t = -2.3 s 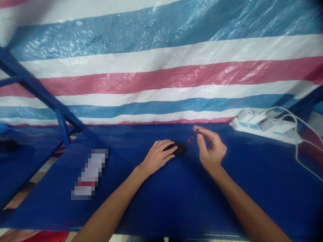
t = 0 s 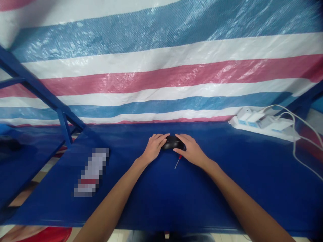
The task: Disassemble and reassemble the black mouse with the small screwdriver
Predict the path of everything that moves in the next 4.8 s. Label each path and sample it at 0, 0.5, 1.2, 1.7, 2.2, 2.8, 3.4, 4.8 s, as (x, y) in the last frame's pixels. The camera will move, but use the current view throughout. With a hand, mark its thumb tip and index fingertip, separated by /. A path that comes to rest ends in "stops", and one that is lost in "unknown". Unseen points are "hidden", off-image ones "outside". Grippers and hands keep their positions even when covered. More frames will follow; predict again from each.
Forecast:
small screwdriver with red and clear handle: (180, 157) (180, 157) (180, 157) (180, 157) (180, 157) (186, 143) (188, 138) (187, 136)
left hand: (166, 139)/(171, 134) (165, 144)/(168, 141) (164, 144)/(167, 145) (171, 152)/(170, 139) (170, 147)/(172, 139) (172, 151)/(176, 143) (174, 153)/(178, 145) (174, 153)/(178, 145)
right hand: (175, 148)/(175, 135) (175, 149)/(177, 140) (175, 149)/(176, 139) (175, 149)/(176, 139) (181, 140)/(178, 136) (192, 132)/(191, 129) (195, 135)/(192, 128) (192, 137)/(192, 123)

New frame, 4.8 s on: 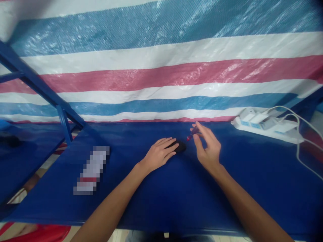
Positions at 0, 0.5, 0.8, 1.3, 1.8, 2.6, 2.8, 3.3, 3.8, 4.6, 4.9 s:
right hand: (194, 137)/(196, 123) (196, 135)/(198, 125) (192, 138)/(192, 129) (194, 138)/(191, 129) (196, 136)/(193, 127) (197, 135)/(195, 125) (196, 134)/(196, 126) (194, 135)/(194, 126) (193, 135)/(192, 124) (196, 133)/(195, 121) (197, 133)/(199, 120)

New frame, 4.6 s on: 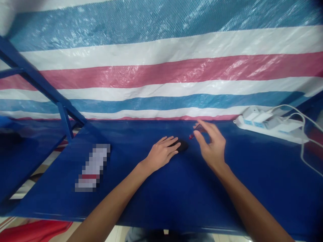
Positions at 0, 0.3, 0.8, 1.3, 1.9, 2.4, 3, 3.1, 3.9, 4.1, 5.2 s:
black computer mouse (base): (180, 146) (180, 146) (176, 145) (172, 144) (175, 148) stops
small screwdriver with red and clear handle: (192, 136) (193, 135) (190, 142) (178, 157) stops
black mouse top shell: hidden hidden hidden hidden (174, 145) (175, 143) (173, 135) (173, 135) (172, 130) stops
orange and green mouse circuit board: hidden hidden hidden hidden hidden hidden (171, 148) (171, 148) (178, 135) stops
left hand: (177, 152)/(181, 145) (177, 152)/(182, 145) (175, 152)/(179, 139) (169, 136)/(171, 136) (172, 155)/(175, 136) (173, 155)/(173, 132) (164, 134)/(165, 126) (164, 135)/(165, 127) (175, 141)/(174, 131) (173, 140)/(173, 131) (175, 139)/(172, 133)
right hand: (198, 132)/(198, 120) (200, 132)/(201, 118) (197, 133)/(197, 128) (188, 157)/(187, 155) (179, 149)/(176, 140) (179, 147)/(177, 137) (185, 138)/(180, 130) (185, 139)/(179, 133) (183, 140)/(182, 131) (183, 140)/(181, 130) (186, 138)/(188, 147)

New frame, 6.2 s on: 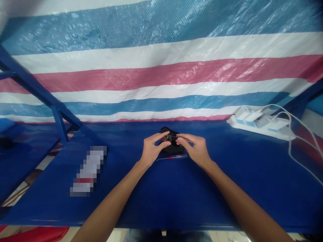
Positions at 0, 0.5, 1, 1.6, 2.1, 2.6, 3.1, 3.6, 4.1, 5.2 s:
black mouse top shell: (167, 130) (167, 130) (167, 130) (171, 134) (172, 137) (173, 139) (171, 140) (171, 144) (170, 144) hidden
orange and green mouse circuit board: (172, 138) (174, 139) (169, 146) (169, 148) (169, 148) (169, 148) (169, 148) hidden hidden hidden
left hand: (171, 142)/(169, 133) (170, 143)/(172, 134) (163, 148)/(165, 144) (163, 148)/(165, 145) (166, 145)/(165, 141) (167, 145)/(169, 130) (168, 155)/(167, 132) (167, 154)/(167, 132) (167, 153)/(167, 133) (168, 148)/(171, 138)
right hand: (180, 139)/(176, 138) (179, 137)/(185, 150) (182, 135)/(180, 141) (181, 138)/(178, 138) (182, 137)/(181, 138) (184, 132)/(184, 137) (177, 146)/(173, 135) (175, 149)/(168, 139) (174, 150)/(168, 140) (179, 139)/(176, 138)

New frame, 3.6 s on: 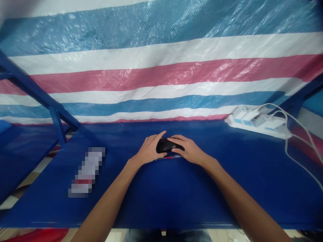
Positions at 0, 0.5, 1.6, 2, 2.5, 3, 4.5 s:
small screwdriver with red and clear handle: (170, 157) (170, 157) (170, 157) (171, 157) (176, 137) stops
left hand: (166, 154)/(166, 132) (165, 153)/(166, 133) (167, 148)/(170, 138) (165, 145)/(167, 136) (155, 133)/(160, 136) (163, 140)/(164, 140) (166, 143)/(165, 144)
right hand: (173, 149)/(167, 139) (172, 149)/(167, 140) (177, 139)/(174, 138) (182, 158)/(181, 155) (187, 135)/(187, 133) (189, 134)/(188, 132) (184, 140)/(182, 135)

